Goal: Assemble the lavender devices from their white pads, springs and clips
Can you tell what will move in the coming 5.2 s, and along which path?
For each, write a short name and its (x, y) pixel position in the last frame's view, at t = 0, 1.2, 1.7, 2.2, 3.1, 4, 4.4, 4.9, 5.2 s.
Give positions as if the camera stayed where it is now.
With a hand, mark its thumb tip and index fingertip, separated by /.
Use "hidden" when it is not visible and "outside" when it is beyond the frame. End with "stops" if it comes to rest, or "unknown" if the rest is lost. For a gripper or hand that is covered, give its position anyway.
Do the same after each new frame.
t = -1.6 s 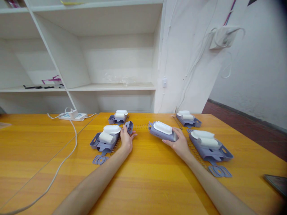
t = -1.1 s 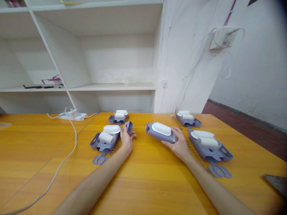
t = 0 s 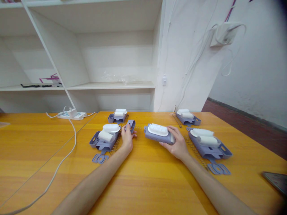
lavender device body with white oval pad: (159, 134) (157, 135) (156, 136) (155, 136) (155, 136) (154, 136) (156, 137) (155, 133) (153, 132)
lavender end cap: (131, 126) (139, 130) (140, 130) (141, 130) (142, 131) (142, 133) hidden hidden hidden
left hand: (129, 124)/(129, 125) (139, 127)/(137, 124) (142, 128)/(139, 124) (148, 134)/(140, 122) (150, 136)/(140, 122) (148, 135)/(144, 125) (151, 140)/(152, 129) (157, 149)/(158, 138) (154, 144)/(156, 141)

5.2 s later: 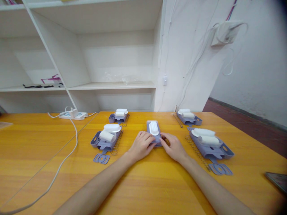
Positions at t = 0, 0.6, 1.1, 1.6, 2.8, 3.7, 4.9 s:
lavender device body with white oval pad: (154, 132) (156, 130) (156, 129) (155, 128) (156, 124) (154, 117) (154, 116)
left hand: (155, 144)/(157, 141) (154, 144)/(155, 134) (151, 141)/(154, 133) (149, 138)/(149, 135) (151, 139)/(151, 136) (151, 141)/(149, 141) (151, 141)/(149, 141)
right hand: (162, 140)/(159, 135) (161, 138)/(160, 130) (161, 141)/(160, 131) (164, 139)/(161, 136) (157, 142)/(156, 133) (154, 131)/(155, 123) (160, 144)/(158, 135)

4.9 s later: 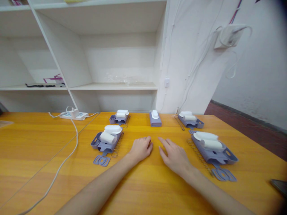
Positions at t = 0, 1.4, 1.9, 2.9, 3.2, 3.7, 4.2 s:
white oval pad: (206, 136) (202, 134) (181, 132) (157, 142) (155, 140) (141, 132) (134, 131)
white roller: (212, 145) hidden hidden (163, 149) (163, 146) (166, 143) (166, 140)
left hand: (152, 143)/(150, 144) (152, 143)/(150, 143) (152, 144)/(150, 143) (153, 147)/(158, 139) (155, 144)/(153, 140) (145, 139)/(147, 136) (146, 138)/(145, 133)
right hand: (162, 147)/(159, 138) (198, 134)/(202, 131) (180, 134)/(183, 134) (158, 150)/(160, 136) (159, 146)/(162, 135) (163, 143)/(168, 134) (163, 143)/(166, 141)

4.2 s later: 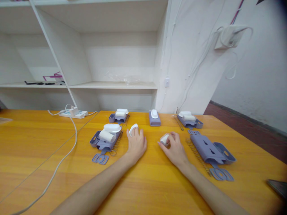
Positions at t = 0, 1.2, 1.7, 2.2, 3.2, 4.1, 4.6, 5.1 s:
white roller: (165, 140) (148, 137) (149, 137) (148, 136) (148, 136) hidden hidden hidden
lavender slotted device body: (207, 148) (207, 148) (205, 151) (196, 150) (167, 148) (165, 141) (161, 141) (161, 139)
left hand: (145, 137)/(144, 132) (149, 140)/(150, 136) (149, 140)/(150, 136) (149, 140)/(150, 136) (148, 140)/(149, 138) (145, 137)/(147, 136) (147, 138)/(146, 138) (147, 138)/(146, 138)
right hand: (161, 143)/(165, 141) (180, 132)/(179, 128) (192, 136)/(198, 135) unknown

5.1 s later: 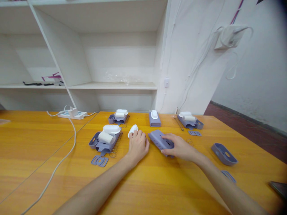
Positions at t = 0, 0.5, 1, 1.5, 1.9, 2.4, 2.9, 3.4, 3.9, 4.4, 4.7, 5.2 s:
white roller: hidden hidden hidden hidden hidden (144, 140) (145, 137) (154, 142) (165, 137) (164, 138) (170, 133) (172, 134)
lavender slotted device body: (161, 142) (168, 128) (168, 126) (165, 128) (166, 139) (164, 143) (163, 145) (161, 144) (162, 144) (161, 145) (157, 144) (156, 141)
clear plastic cover: hidden hidden hidden hidden hidden hidden (149, 140) (146, 142) (143, 144) (143, 144) (139, 144) (136, 141)
left hand: (147, 139)/(146, 139) (147, 139)/(145, 140) (149, 139)/(146, 140) (149, 140)/(146, 140) (149, 139)/(146, 139) (150, 140)/(147, 138) (146, 139)/(147, 135) (152, 148)/(156, 146) (165, 168)/(171, 156) (169, 169)/(168, 152) (170, 167)/(160, 153) (156, 151)/(158, 144)
right hand: (163, 151)/(161, 137) (177, 123)/(170, 127) (179, 121)/(167, 124) (166, 137)/(167, 127) (167, 145)/(167, 135) (165, 148)/(165, 137) (162, 146)/(162, 139) (156, 147)/(152, 138) (165, 137)/(163, 134) (164, 140)/(165, 140) (168, 133)/(172, 133) (171, 133)/(173, 127)

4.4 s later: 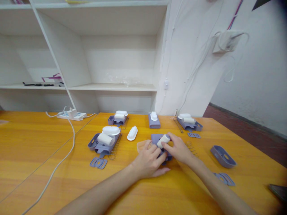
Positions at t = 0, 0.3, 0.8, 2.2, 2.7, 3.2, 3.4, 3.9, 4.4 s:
white roller: (164, 140) (170, 135) (171, 136) (171, 138) (170, 142) stops
lavender slotted device body: (161, 147) (157, 146) (156, 143) (160, 143) (158, 144) (156, 142) stops
clear plastic cover: (142, 146) (138, 146) (136, 143) (133, 143) stops
left hand: (169, 172)/(168, 154) (169, 170)/(160, 155) (156, 154)/(158, 146) (159, 154)/(156, 139) (160, 155)/(156, 136) (154, 150)/(154, 134) stops
right hand: (163, 142)/(165, 142) (168, 135)/(171, 136) (171, 135)/(173, 130) (171, 137)/(167, 133) (164, 143)/(166, 134) (162, 150)/(164, 133) (162, 151)/(163, 134) (162, 150)/(164, 133) (161, 151)/(166, 132)

